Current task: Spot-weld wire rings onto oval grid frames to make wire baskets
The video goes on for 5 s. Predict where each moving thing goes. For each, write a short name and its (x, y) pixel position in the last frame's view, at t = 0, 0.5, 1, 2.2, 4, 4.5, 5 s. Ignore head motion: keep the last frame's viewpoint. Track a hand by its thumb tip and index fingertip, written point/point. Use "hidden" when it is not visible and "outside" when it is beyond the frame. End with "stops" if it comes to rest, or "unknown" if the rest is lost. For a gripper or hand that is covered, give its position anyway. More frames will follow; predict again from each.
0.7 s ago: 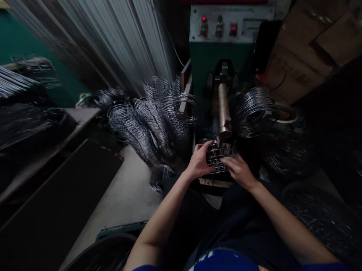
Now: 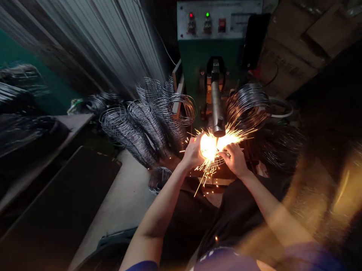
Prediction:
oval wire basket: (212, 149) (212, 146) (207, 148) (218, 156) (218, 146) (215, 146) (214, 153)
left hand: (209, 155)/(206, 133) (208, 150)/(202, 126) (197, 159)/(188, 143) (214, 165)/(208, 145) (210, 151)/(204, 134) (209, 157)/(197, 134) (206, 161)/(198, 144)
right hand: (220, 151)/(222, 153) (236, 159)/(235, 151) (261, 192)/(263, 184) (224, 163)/(216, 159) (292, 221)/(295, 223) (295, 223)/(296, 225) (296, 207)/(296, 208)

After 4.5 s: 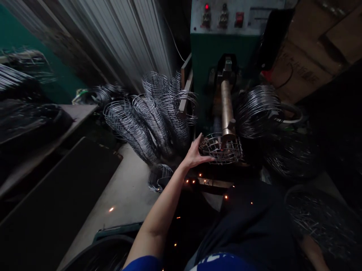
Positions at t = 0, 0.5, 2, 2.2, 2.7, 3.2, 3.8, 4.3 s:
oval wire basket: (221, 149) (219, 157) (220, 160) (220, 160) (218, 153) (220, 150) (216, 145) (225, 149)
left hand: (213, 160)/(203, 135) (210, 165)/(203, 146) (219, 166)/(210, 143) (220, 164)/(212, 142) (219, 156)/(210, 133) (216, 153)/(209, 128) (206, 130)/(205, 133) (226, 162)/(210, 151)
right hand: (298, 236)/(300, 238) (301, 219)/(302, 221) (229, 166)/(222, 162) (227, 164)/(222, 161) (226, 155)/(229, 149) (240, 145)/(239, 142) (226, 131)/(229, 136) (240, 142)/(240, 147)

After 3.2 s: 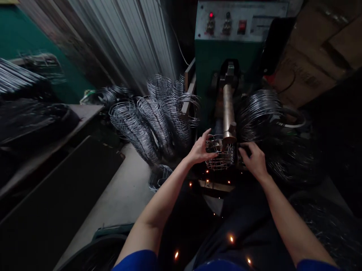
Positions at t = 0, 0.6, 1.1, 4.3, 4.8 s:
left hand: (217, 155)/(210, 130) (207, 132)/(206, 135) (226, 165)/(211, 153) unknown
right hand: (240, 148)/(239, 145) (227, 134)/(230, 139) (241, 145)/(241, 150) (284, 115)/(284, 114) (287, 129)/(281, 126)

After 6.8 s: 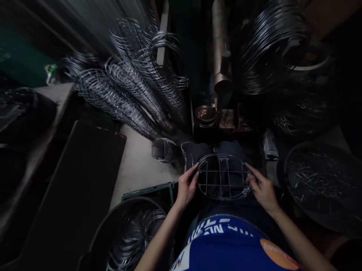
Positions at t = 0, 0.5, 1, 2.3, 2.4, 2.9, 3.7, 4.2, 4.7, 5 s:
oval wire grid frame: (223, 177) (224, 169) (223, 171) (228, 174) (228, 173) (225, 172) (225, 173) (223, 168) stops
large oval wire ring: (223, 177) (224, 170) (223, 172) (231, 176) (230, 175) (225, 172) (225, 173) (223, 168) stops
oval wire ring: (223, 177) (224, 169) (223, 171) (228, 174) (228, 173) (225, 172) (225, 172) hidden hidden hidden
left hand: (199, 171)/(199, 162) (209, 193)/(198, 161) (208, 190)/(197, 160) (203, 171)/(203, 159) (202, 171)/(202, 159) (200, 173)/(200, 162) (211, 193)/(201, 157) (176, 64)/(164, 31) (164, 53)/(168, 53) (161, 52)/(167, 53)
right hand: (250, 173)/(247, 163) (250, 169)/(245, 157) (249, 170)/(244, 157) (250, 157)/(243, 155) (251, 158)/(244, 155) (250, 169)/(245, 158) (252, 171)/(248, 158) (246, 164)/(242, 153) (245, 163)/(241, 153) (256, 164)/(253, 153)

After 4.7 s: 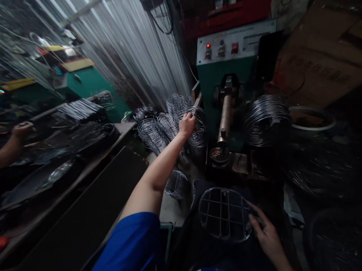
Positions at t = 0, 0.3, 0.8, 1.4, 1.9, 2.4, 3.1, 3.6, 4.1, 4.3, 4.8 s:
oval wire grid frame: (225, 215) (226, 216) (226, 216) (228, 215) (228, 215) (229, 214) (229, 224) (231, 214) (231, 200) (232, 205) (234, 206)
thin oval wire ring: hidden (195, 119) (192, 171) (226, 215) (226, 213) (227, 214) (229, 225) hidden hidden hidden hidden
left hand: (193, 119)/(195, 118) (191, 120)/(194, 119) (173, 172)/(176, 169) (205, 203)/(204, 195) (205, 208)/(207, 197) (206, 208)/(209, 194) (221, 211)/(231, 183) (220, 212)/(228, 179) (225, 204)/(226, 177) (227, 208)/(230, 183) (226, 209)/(231, 185)
right hand: (250, 215)/(247, 203) (261, 219)/(259, 206) (261, 213)/(259, 196) (251, 211)/(250, 206) (252, 219)/(250, 207) (253, 219)/(251, 205) (258, 235)/(253, 218) (345, 262)/(350, 266) (328, 259)/(332, 263) (323, 255)/(325, 261) (317, 259)/(319, 260)

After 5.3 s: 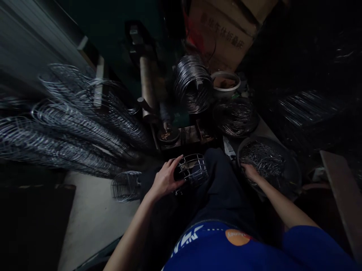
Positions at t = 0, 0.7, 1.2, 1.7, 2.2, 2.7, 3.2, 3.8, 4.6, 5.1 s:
oval wire grid frame: (190, 172) (186, 164) (174, 159) (170, 156) (163, 147) (162, 146) (161, 145) (158, 141) (158, 134) (160, 140)
left hand: (182, 179)/(182, 156) (177, 174)/(176, 163) (169, 170)/(168, 156) (165, 168)/(163, 155) (160, 159)/(157, 146) (158, 157)/(155, 143) (157, 154)/(152, 140) (155, 147)/(148, 133) (155, 149)/(140, 126) (152, 150)/(133, 135)
right hand: (243, 169)/(239, 168) (234, 150)/(234, 150) (186, 159)/(184, 159) (181, 160)/(172, 160) (174, 150)/(166, 150) (173, 149)/(163, 149) (170, 145)/(167, 146) (166, 138)/(168, 139) (202, 143)/(201, 137) (213, 170)/(214, 168)

